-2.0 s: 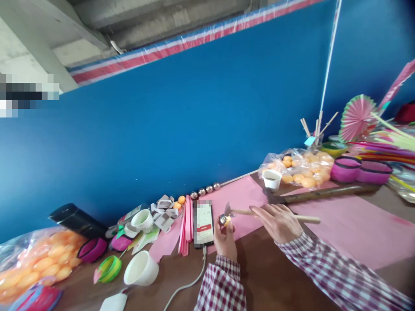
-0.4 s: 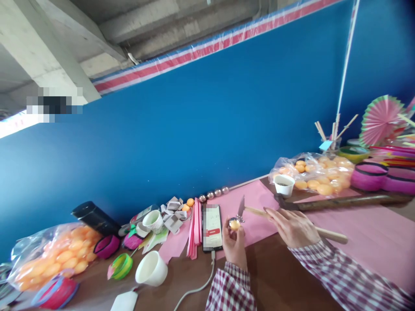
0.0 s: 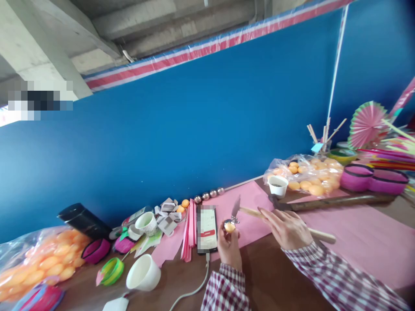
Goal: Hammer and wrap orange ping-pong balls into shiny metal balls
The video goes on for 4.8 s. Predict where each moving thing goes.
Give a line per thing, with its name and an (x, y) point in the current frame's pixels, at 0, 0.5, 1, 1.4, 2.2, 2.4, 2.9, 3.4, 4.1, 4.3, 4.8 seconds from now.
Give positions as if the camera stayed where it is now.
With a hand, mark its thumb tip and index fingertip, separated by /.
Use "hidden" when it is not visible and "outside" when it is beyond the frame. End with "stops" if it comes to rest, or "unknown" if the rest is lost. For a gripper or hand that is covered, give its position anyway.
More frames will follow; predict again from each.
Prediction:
orange ball partly covered in shiny metal: (230, 226) (230, 227) (232, 228) (232, 227) (227, 226) (226, 225) (226, 225) (223, 226) stops
left hand: (235, 227)/(225, 219) (238, 230)/(226, 219) (239, 229)/(228, 219) (239, 228)/(228, 220) (230, 225)/(229, 223) (227, 225)/(230, 224) (224, 226)/(233, 226) (220, 227)/(229, 228) stops
right hand: (266, 219)/(259, 208) (264, 221)/(255, 210) (265, 220)/(256, 210) (267, 218)/(259, 208) (266, 220)/(257, 211) (265, 221)/(256, 212) (264, 221)/(256, 211) (267, 210)/(259, 204) (241, 220)/(241, 220) (241, 219)/(240, 220) (242, 216)/(243, 220)

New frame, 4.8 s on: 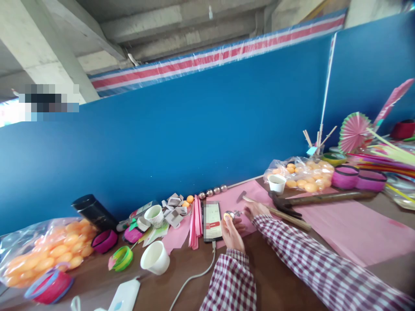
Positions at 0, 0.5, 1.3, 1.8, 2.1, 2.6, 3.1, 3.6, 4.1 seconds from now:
orange ball partly covered in shiny metal: (229, 216) (236, 215) (242, 215) stops
left hand: (228, 215)/(232, 216) (239, 215)/(232, 210) (245, 218)/(237, 209) (248, 219)/(239, 210) stops
right hand: (245, 209)/(246, 213) (248, 213)/(251, 217) (249, 213)/(248, 213) (248, 217)/(248, 218) (247, 218)/(247, 220) stops

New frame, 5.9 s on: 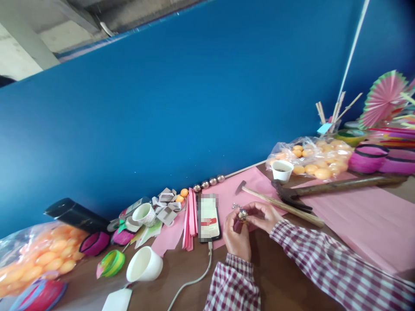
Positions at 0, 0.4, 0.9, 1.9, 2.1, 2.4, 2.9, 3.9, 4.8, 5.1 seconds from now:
small wooden-handled hammer: (270, 200) (270, 200) (270, 200) (270, 200) (268, 200) (268, 198) (265, 197) (262, 211) (263, 211) (266, 207)
orange ball partly covered in shiny metal: (243, 215) (242, 213) (241, 213) (239, 214) (239, 214) (238, 215) (235, 213) (232, 213) stops
left hand: (247, 220)/(239, 209) (244, 217)/(240, 208) (242, 215)/(239, 208) (240, 213)/(237, 207) (242, 214)/(236, 206) (245, 215)/(234, 205) (241, 213)/(232, 206) (237, 214)/(227, 206) (230, 213)/(229, 208) (228, 213)/(232, 212)
right hand: (245, 217)/(243, 210) (247, 214)/(243, 208) (248, 217)/(243, 209) (255, 209)/(249, 194) (266, 200)/(261, 194) (270, 198)/(263, 195) (272, 203)/(265, 196) (272, 211)/(264, 205) stops

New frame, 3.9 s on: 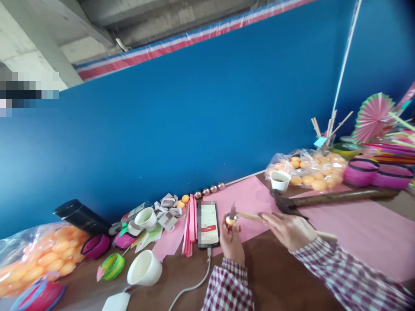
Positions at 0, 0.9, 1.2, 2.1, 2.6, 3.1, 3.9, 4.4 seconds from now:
small wooden-handled hammer: (260, 219) (261, 219) (262, 215) (265, 214) (266, 213) (268, 212) (264, 214) (260, 221)
left hand: (236, 221)/(227, 212) (230, 219)/(229, 215) (227, 219)/(231, 219) (230, 220)/(238, 223) (230, 220)/(238, 223) (232, 220)/(239, 221) (234, 220)/(223, 213) (232, 221)/(223, 213)

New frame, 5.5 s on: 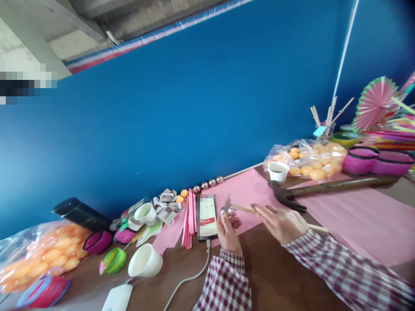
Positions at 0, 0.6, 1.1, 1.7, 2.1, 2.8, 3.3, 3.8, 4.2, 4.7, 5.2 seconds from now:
small wooden-handled hammer: (256, 212) (266, 198) (261, 199) (263, 203) stops
orange ball partly covered in shiny metal: (225, 213) (233, 213) (249, 219) (255, 229) (243, 217) (234, 214) (236, 213) (238, 211) (237, 211) (240, 210) (240, 211)
left hand: (222, 213)/(228, 212) (232, 213)/(234, 212) (253, 220)/(249, 215) (257, 229)/(255, 224) (242, 217)/(243, 214) (232, 212)/(231, 206) (235, 212)/(232, 205) (237, 213)/(233, 205) (241, 213)/(232, 204) (244, 215)/(235, 203) (247, 215)/(236, 204)
right hand: (261, 213)/(253, 202) (271, 203)/(260, 192) (259, 199)/(255, 195) (240, 206)/(237, 206) (243, 205)/(241, 205) (249, 209)/(251, 211) (247, 210)/(248, 213) (247, 211)/(247, 210) (248, 210)/(249, 212) (246, 213)/(247, 215) (246, 214)/(246, 216)

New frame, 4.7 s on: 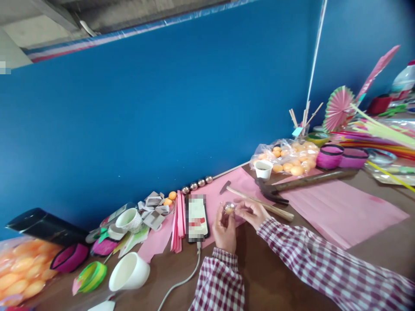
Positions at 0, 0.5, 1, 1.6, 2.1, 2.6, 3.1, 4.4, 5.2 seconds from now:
right hand: (235, 211)/(236, 212) (235, 211)/(235, 214) (235, 211)/(234, 213) (234, 212)/(235, 214) (235, 212)/(235, 215) (234, 212)/(236, 216) (234, 213)/(237, 217) (234, 214)/(232, 205) (235, 210)/(231, 202)

